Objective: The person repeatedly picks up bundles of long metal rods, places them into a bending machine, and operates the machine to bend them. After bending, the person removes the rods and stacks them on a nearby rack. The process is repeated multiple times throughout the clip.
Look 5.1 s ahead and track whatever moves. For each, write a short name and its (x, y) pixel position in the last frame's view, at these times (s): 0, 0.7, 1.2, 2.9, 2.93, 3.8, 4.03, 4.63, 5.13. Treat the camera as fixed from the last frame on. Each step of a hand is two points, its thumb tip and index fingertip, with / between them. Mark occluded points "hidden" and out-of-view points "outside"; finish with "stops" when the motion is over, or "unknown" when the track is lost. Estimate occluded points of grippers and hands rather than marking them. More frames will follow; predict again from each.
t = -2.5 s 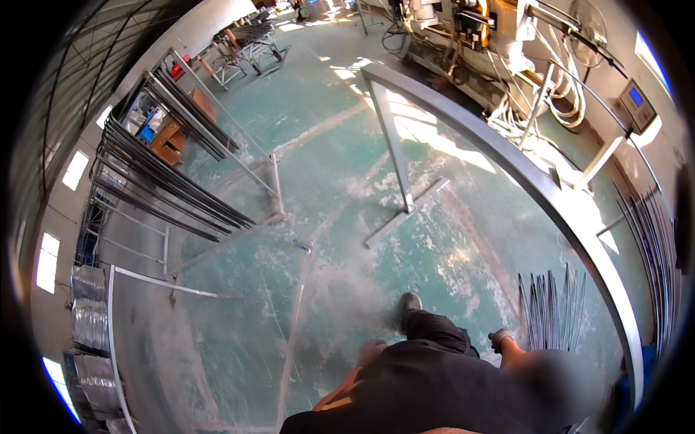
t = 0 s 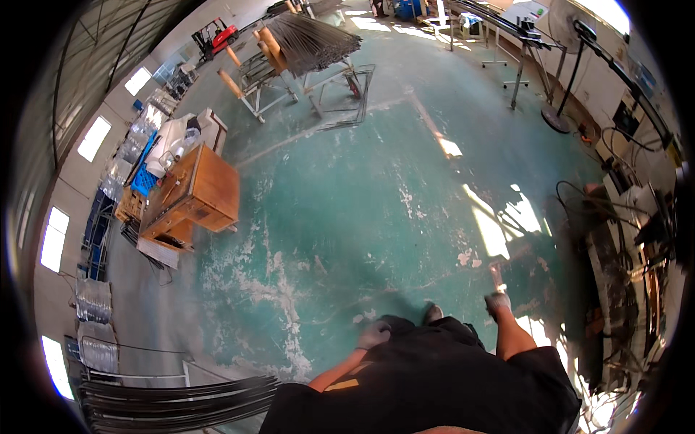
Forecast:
bundle of long dark metal rods: hidden hidden hidden (316, 29) (315, 28) (339, 57) (347, 72) (365, 77) (444, 115)
left hand: (384, 331)/(382, 327) (325, 173)/(325, 174) (320, 133)/(319, 136) (315, 104)/(317, 106) (315, 104)/(318, 105) (330, 87)/(333, 90) (334, 61)/(339, 64) (354, 56)/(357, 58) (409, 72)/(408, 74)
right hand: (481, 304)/(484, 303) (424, 184)/(429, 188) (357, 61)/(362, 60) (329, 40)/(332, 40) (327, 39)/(330, 40) (355, 72)/(361, 72) (365, 88)/(370, 88) (437, 151)/(435, 151) (501, 177)/(502, 180)

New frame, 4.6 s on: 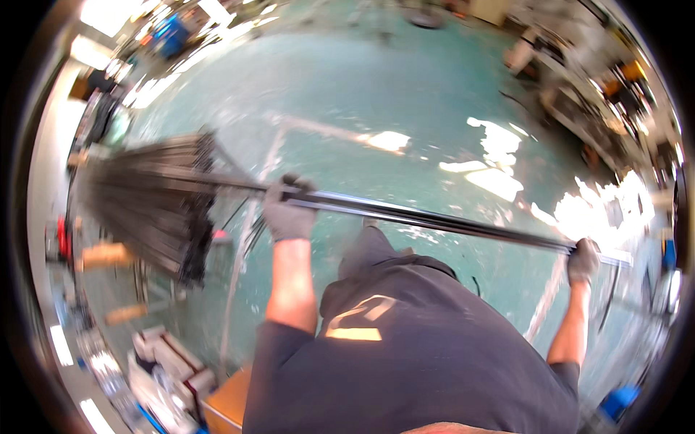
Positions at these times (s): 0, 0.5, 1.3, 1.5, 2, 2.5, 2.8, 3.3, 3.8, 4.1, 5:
bundle of long dark metal rods: (364, 207) (487, 192) (584, 156) (584, 141) (606, 111) (613, 111) (621, 110) (626, 114) stops
left hand: (280, 179)/(289, 177) (421, 134)/(427, 140) (603, 99)/(607, 108) (613, 95)/(615, 102) (605, 50)/(607, 54) (602, 58)/(602, 61) (609, 53)/(608, 56) (601, 45)/(601, 48) (603, 48)/(603, 52) (599, 47)/(600, 51) (597, 45)/(598, 49)
right hand: (566, 244)/(567, 246) (587, 198)/(589, 200) (639, 189)/(644, 185) (637, 155)/(633, 153) (650, 135)/(647, 134) (653, 129)/(651, 127) (657, 125)/(653, 124) (656, 128)/(654, 128) (652, 135)/(651, 135) (655, 133)/(654, 134) (651, 120)/(649, 120)

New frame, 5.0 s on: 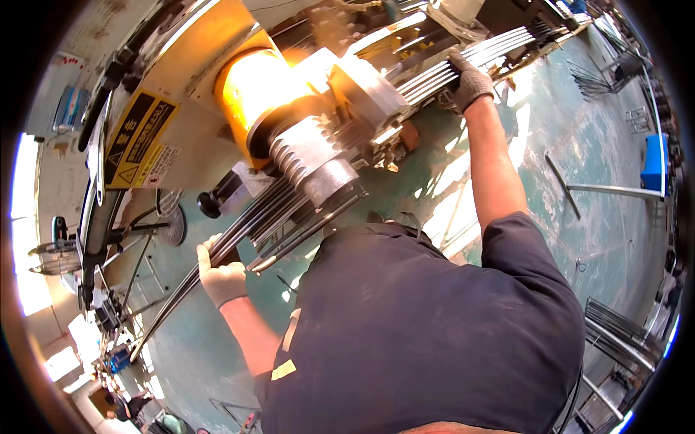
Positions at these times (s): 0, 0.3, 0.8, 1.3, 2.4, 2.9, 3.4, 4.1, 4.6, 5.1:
bundle of long dark metal rods: (396, 100) (416, 99) (382, 126) (305, 189) (233, 259) (164, 327) (157, 333) (177, 308) (182, 305) (183, 303)
left hand: (200, 246)/(209, 241) (228, 247)/(227, 235) (226, 252)/(237, 242) (222, 295)/(213, 291) (150, 361)/(154, 354) (133, 349)/(138, 341) (135, 346)/(140, 339) (134, 347)/(138, 338) (135, 344)/(141, 335) (136, 334)/(142, 328)
right hand: (455, 51)/(452, 55) (464, 78)/(463, 56) (497, 40)/(489, 38) (460, 129)/(455, 106) (297, 268)/(300, 272) (290, 314)/(294, 317) (261, 313)/(267, 314) (187, 289)/(190, 277) stops

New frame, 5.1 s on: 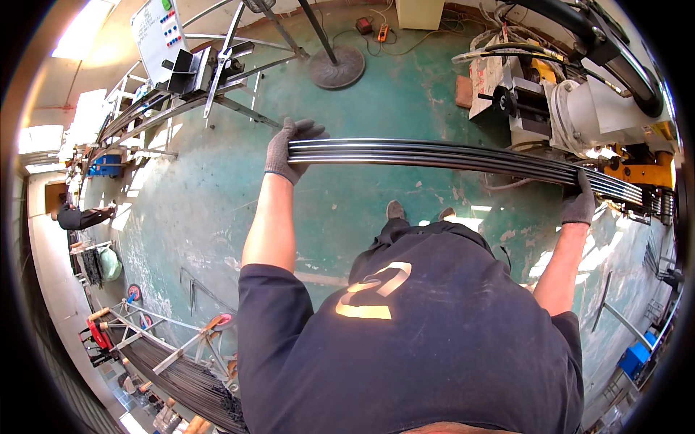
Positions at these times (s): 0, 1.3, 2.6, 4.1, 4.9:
bundle of long dark metal rods: (489, 159) (545, 170) (583, 117) (583, 117) (678, 215)
left hand: (289, 119)/(310, 122) (287, 126)/(306, 126) (547, 223)/(543, 224) (669, 244)/(667, 245) (670, 229)/(668, 229)
right hand: (581, 172)/(583, 168) (580, 169)/(576, 162) (609, 292)/(605, 289) (676, 246)/(673, 243) unknown

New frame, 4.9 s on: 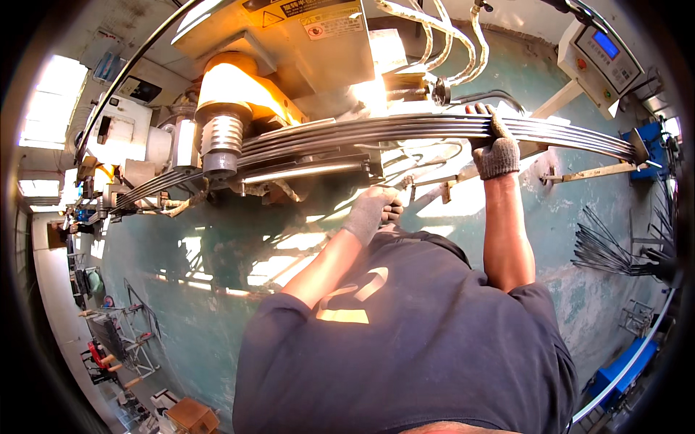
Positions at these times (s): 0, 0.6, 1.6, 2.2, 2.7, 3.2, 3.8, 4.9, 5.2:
bundle of long dark metal rods: (304, 141) (413, 122) (487, 120) (516, 121) (529, 122) (281, 98) stops
left hand: (395, 191)/(398, 194) (403, 176)/(407, 179) (431, 115)/(437, 132) (455, 116)/(462, 139) (491, 133)/(495, 151) (452, 184)/(453, 191) (286, 284)/(292, 283) (154, 279)/(157, 279) (128, 277)/(130, 276)
right hand: (495, 113)/(486, 104) (486, 110)/(478, 108) (575, 147)/(575, 145) (596, 141)/(589, 148) (596, 142)/(584, 152) (521, 191)/(516, 203) (424, 205)/(428, 213) (191, 224)/(195, 222) (202, 232)/(206, 231)

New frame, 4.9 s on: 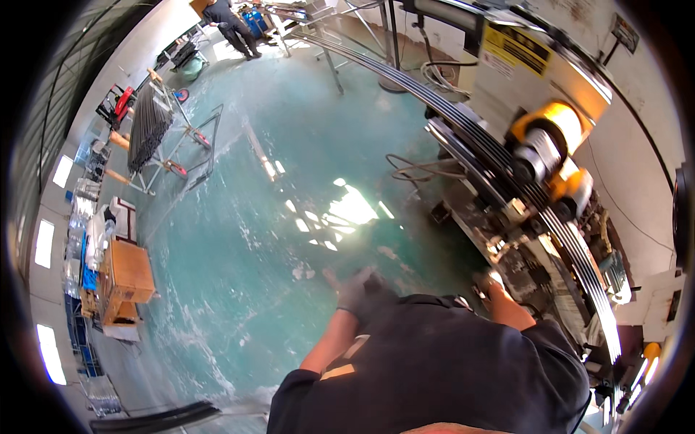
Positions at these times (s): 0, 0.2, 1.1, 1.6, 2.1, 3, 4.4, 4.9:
bundle of long dark metal rods: (521, 184) (521, 184) (521, 184) (351, 56) (358, 62) (526, 268) stops
left hand: (373, 269)/(377, 273) (314, 187)/(319, 190) (290, 56)/(294, 58) (309, 27)/(318, 33) (315, 29)/(321, 33) (304, 52)/(311, 56) (409, 179)/(405, 181) (460, 251)/(458, 252)
right hand: (478, 277)/(481, 280) (461, 283)/(465, 288) (392, 129)/(393, 135) (336, 170)/(338, 179) (336, 155)/(330, 159) (326, 164)/(328, 172) (447, 323)/(441, 325) (499, 354)/(493, 356)

